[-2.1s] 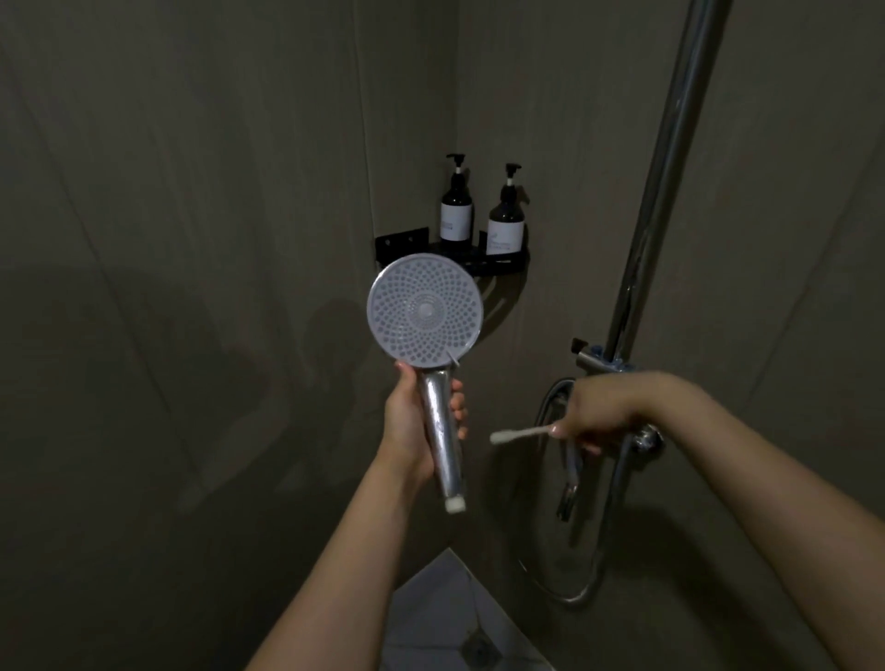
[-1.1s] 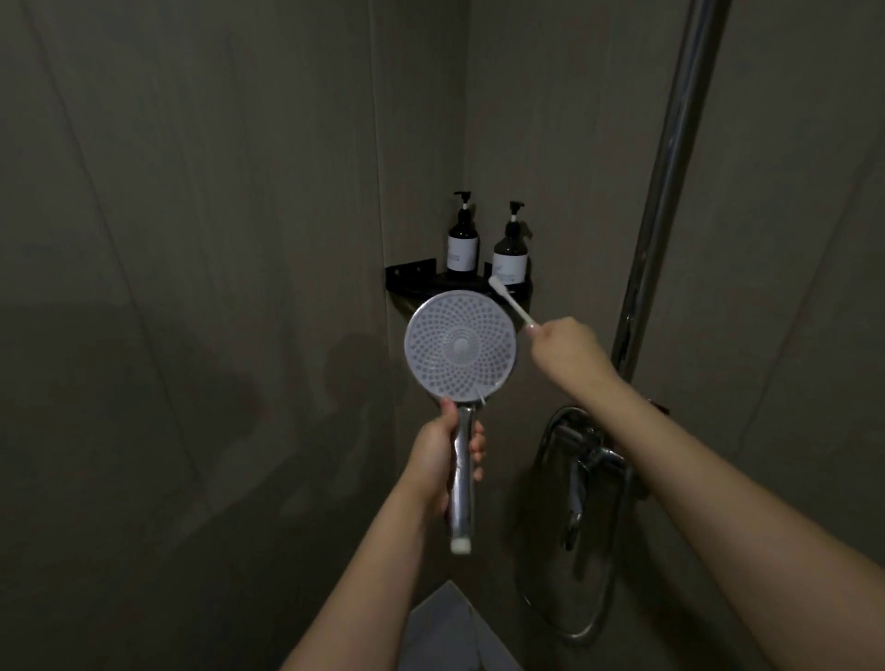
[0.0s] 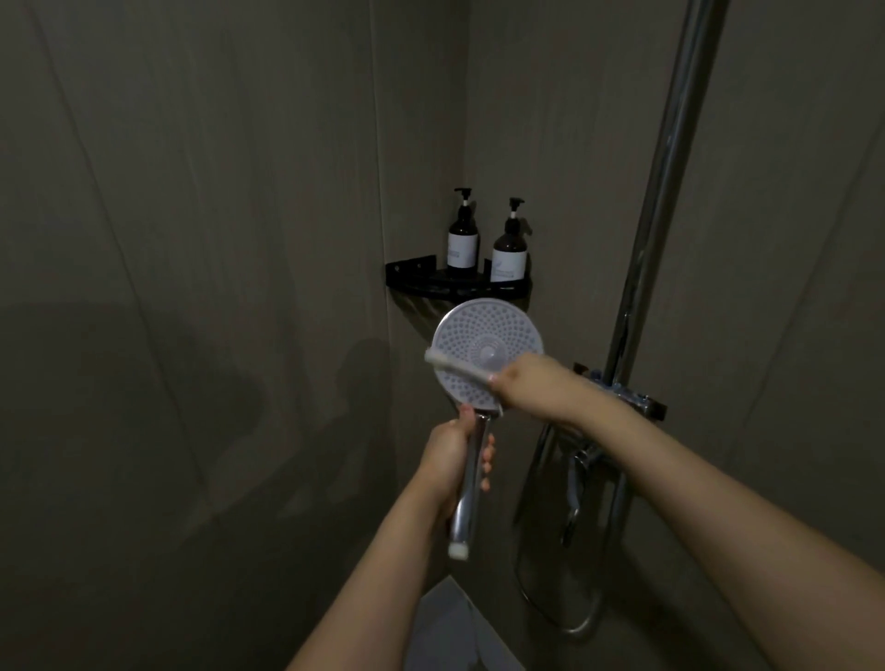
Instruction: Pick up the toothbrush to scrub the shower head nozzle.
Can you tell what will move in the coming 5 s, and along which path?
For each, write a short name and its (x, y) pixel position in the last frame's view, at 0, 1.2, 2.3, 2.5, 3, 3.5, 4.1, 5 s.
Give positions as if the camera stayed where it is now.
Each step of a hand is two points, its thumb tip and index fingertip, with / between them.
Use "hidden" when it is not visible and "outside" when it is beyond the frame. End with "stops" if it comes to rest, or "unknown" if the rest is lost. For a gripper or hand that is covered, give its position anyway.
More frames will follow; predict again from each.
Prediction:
chrome handheld shower head: (483, 380) (461, 398) (465, 388) (471, 387) (463, 389) (458, 391) (471, 392) (455, 396)
white toothbrush: (473, 372) (491, 406) (500, 425) (506, 425) (497, 430) (492, 431) (503, 434) (490, 437)
left hand: (468, 399)/(494, 441) (497, 428)/(498, 425) (507, 416)/(500, 411) (513, 416)/(506, 411) (504, 420)/(499, 416) (498, 421)/(493, 418) (510, 424)/(508, 421) (497, 426)/(493, 424)
right hand: (482, 369)/(494, 401) (504, 431)/(503, 420) (591, 426)/(576, 417) (588, 418)/(585, 415) (580, 418)/(586, 431) (572, 422)/(599, 433) (581, 423)/(600, 433) (573, 464)/(579, 485)

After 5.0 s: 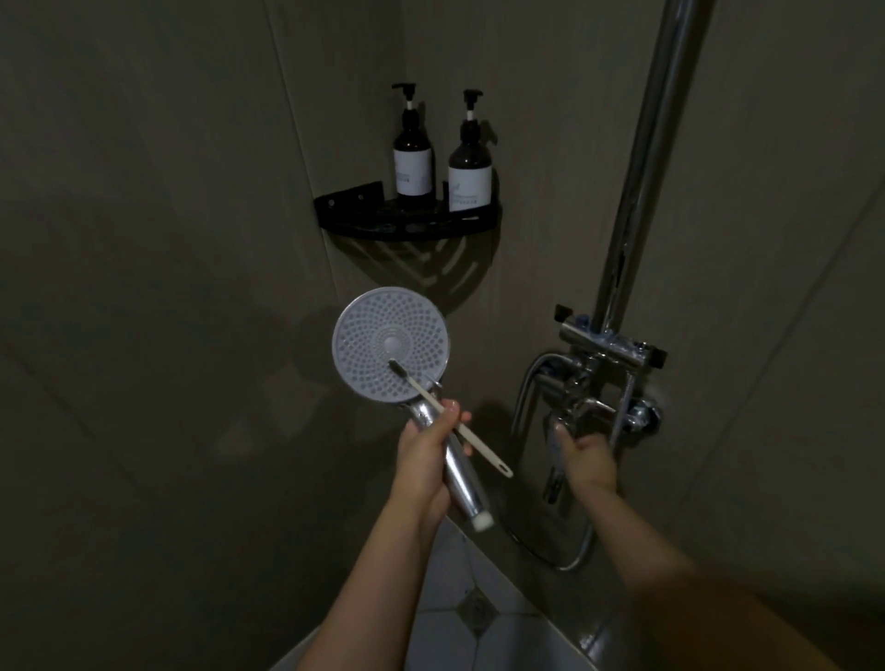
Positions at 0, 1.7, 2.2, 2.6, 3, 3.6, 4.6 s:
chrome handheld shower head: (404, 371) (428, 473) (409, 461) (415, 454) (409, 449) (396, 418) (424, 353)
white toothbrush: (451, 419) (533, 528) (577, 534) (578, 532) (580, 529) (528, 455) (452, 326)
chrome faucet lever: (559, 441) (559, 438) (559, 438) (559, 438) (559, 438) (556, 433) (554, 461)
left hand: (459, 404)/(453, 403) (468, 499)/(465, 497) (449, 486)/(443, 483) (454, 481)/(449, 479) (450, 475)/(442, 475) (441, 445)/(436, 446) (459, 408)/(437, 417)
right hand: (557, 427)/(564, 449) (556, 555)/(553, 568) (593, 559)/(591, 565) unknown

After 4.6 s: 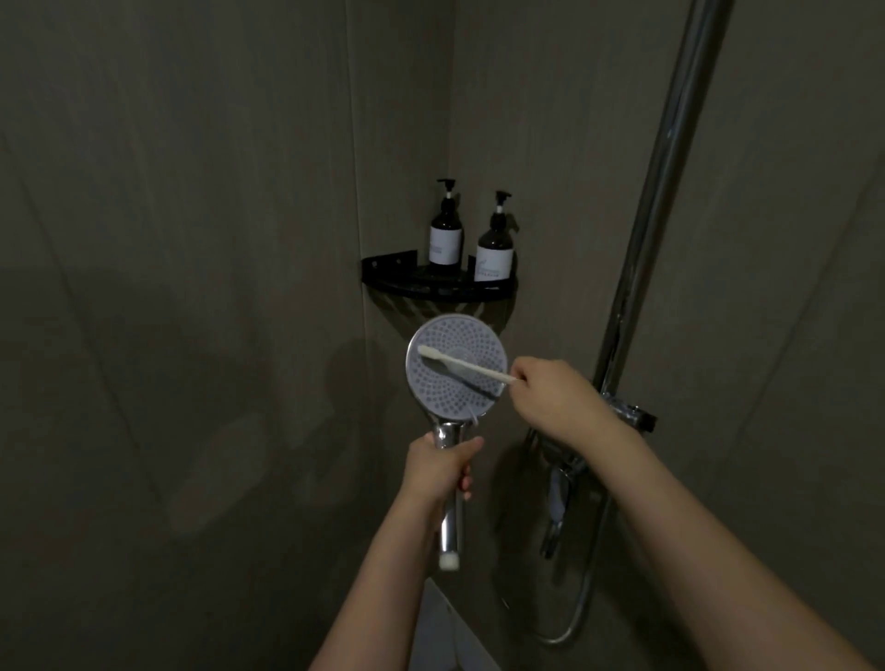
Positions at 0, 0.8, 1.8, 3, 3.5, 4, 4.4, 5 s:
chrome handheld shower head: (455, 393) (424, 392) (405, 387) (391, 388) (394, 382) (393, 380) (394, 378) (384, 378)
white toothbrush: (484, 371) (492, 319) (462, 355) (449, 362) (415, 404) (409, 393) (450, 376) (445, 382)
left hand: (480, 443)/(463, 447) (455, 445)/(431, 447) (438, 442)/(414, 445) (424, 448)/(403, 452) (432, 441)/(411, 446) (426, 441)/(407, 444) (431, 442)/(408, 444) (422, 443)/(398, 444)
right hand: (504, 376)/(510, 396) (504, 330)/(507, 360) (472, 370)/(478, 392) (449, 384)/(467, 426) (438, 397)/(457, 435) (426, 412)/(442, 452) (459, 388)/(457, 424) (459, 394)/(463, 418)

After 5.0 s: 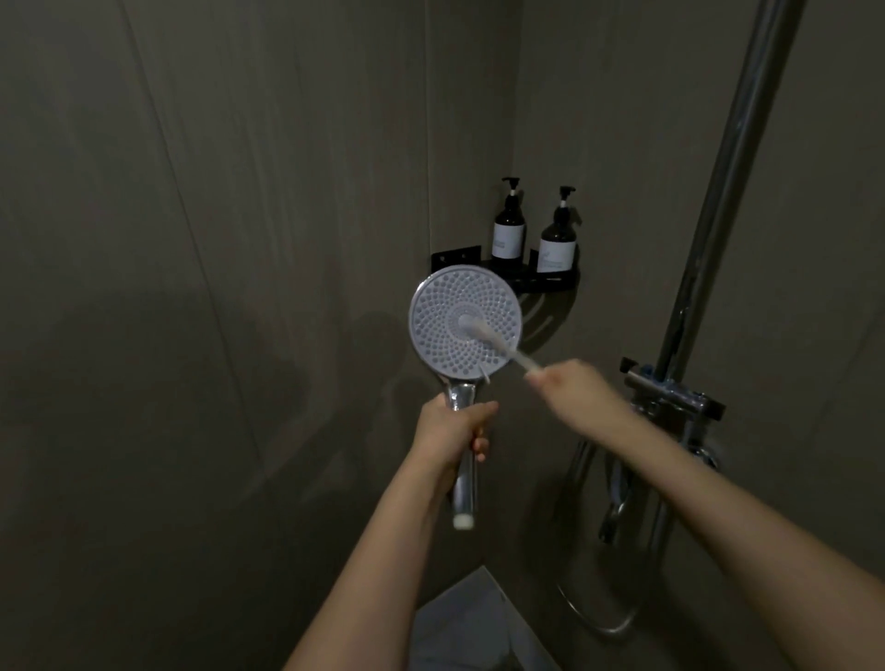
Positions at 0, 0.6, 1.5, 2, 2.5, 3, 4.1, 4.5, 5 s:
chrome handheld shower head: (463, 350) (453, 355) (460, 350) (471, 356) (475, 362) (479, 363) (459, 323) (449, 304) (462, 307)
white toothbrush: (516, 356) (537, 362) (528, 338) (499, 340) (484, 355) (510, 268) (498, 371) (507, 427) (512, 412)
left hand: (495, 408)/(475, 406) (491, 409)/(469, 408) (494, 406)/(475, 405) (503, 414)/(486, 411) (504, 421)/(487, 418) (506, 420)/(484, 419) (407, 343)/(489, 365) (404, 325)/(478, 348) (411, 329)/(491, 352)
right hand: (530, 366)/(531, 389) (542, 373)/(554, 407) (527, 357)/(539, 391) (505, 358)/(520, 398) (496, 364)/(506, 386) (504, 287)/(512, 322) (499, 363)/(552, 390) (508, 409)/(565, 416) (516, 399)/(570, 415)

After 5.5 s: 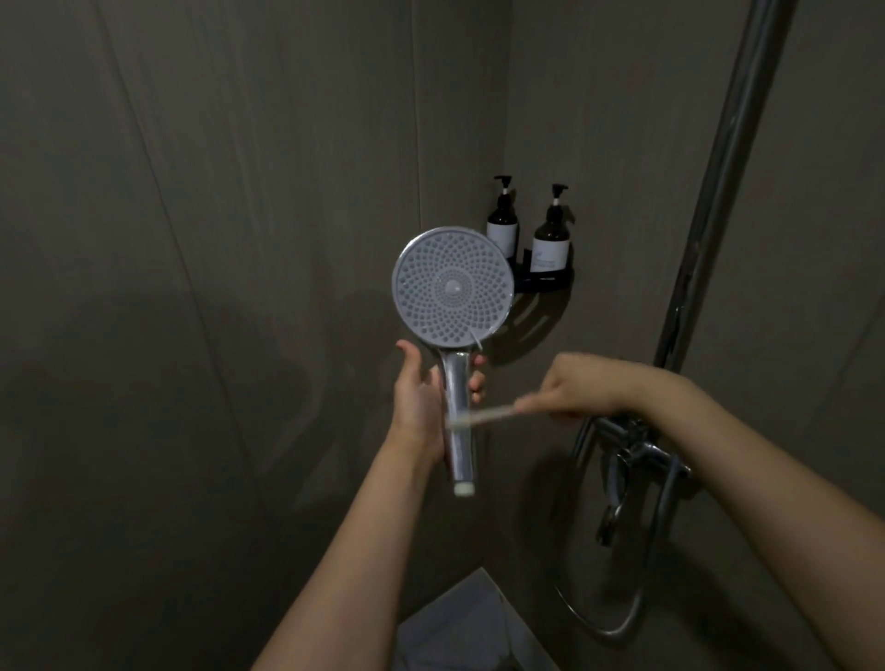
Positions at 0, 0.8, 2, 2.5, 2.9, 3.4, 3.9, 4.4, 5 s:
chrome handheld shower head: (455, 317) (405, 299) (398, 319) (451, 331) (475, 331) (473, 327) (472, 316) (447, 271) (435, 255)
white toothbrush: (501, 412) (511, 437) (517, 436) (491, 280) (479, 292) (513, 296) (584, 269) (524, 252) (493, 279)
left hand: (404, 334)/(482, 361) (397, 321)/(439, 353) (392, 336)/(434, 368) (442, 347)/(476, 386) (466, 348)/(494, 389) (467, 344)/(493, 385) (469, 331)/(496, 365) (444, 284)/(462, 308) (430, 267)/(444, 288)
right hand: (504, 399)/(554, 420) (514, 426)/(571, 436) (520, 424)/(570, 438) (503, 278)/(532, 317) (502, 295)/(523, 337) (527, 302)/(538, 339) (600, 278)/(583, 306) (532, 260)/(528, 263) (497, 271)/(495, 268)

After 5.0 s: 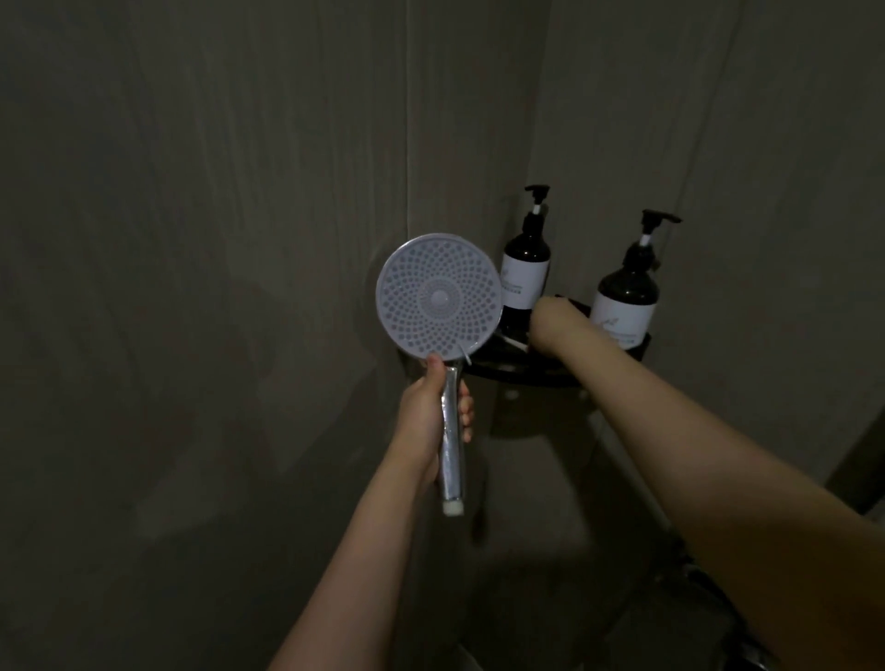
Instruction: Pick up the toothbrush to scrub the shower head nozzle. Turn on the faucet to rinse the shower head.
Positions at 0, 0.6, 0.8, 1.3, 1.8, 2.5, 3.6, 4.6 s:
chrome handheld shower head: (444, 328) (602, 469) (652, 591) outside (575, 663) outside outside outside
chrome faucet lever: outside outside outside outside outside (742, 658) (742, 638) (742, 638)
left hand: (435, 347)/(463, 388) (595, 502)/(611, 509) (651, 607)/(641, 577) outside (572, 661)/(572, 669) outside outside outside
right hand: (532, 339)/(536, 342) (645, 435)/(637, 421) (704, 554)/(692, 532) outside/(707, 647) outside/(696, 631) outside/(709, 634) outside outside

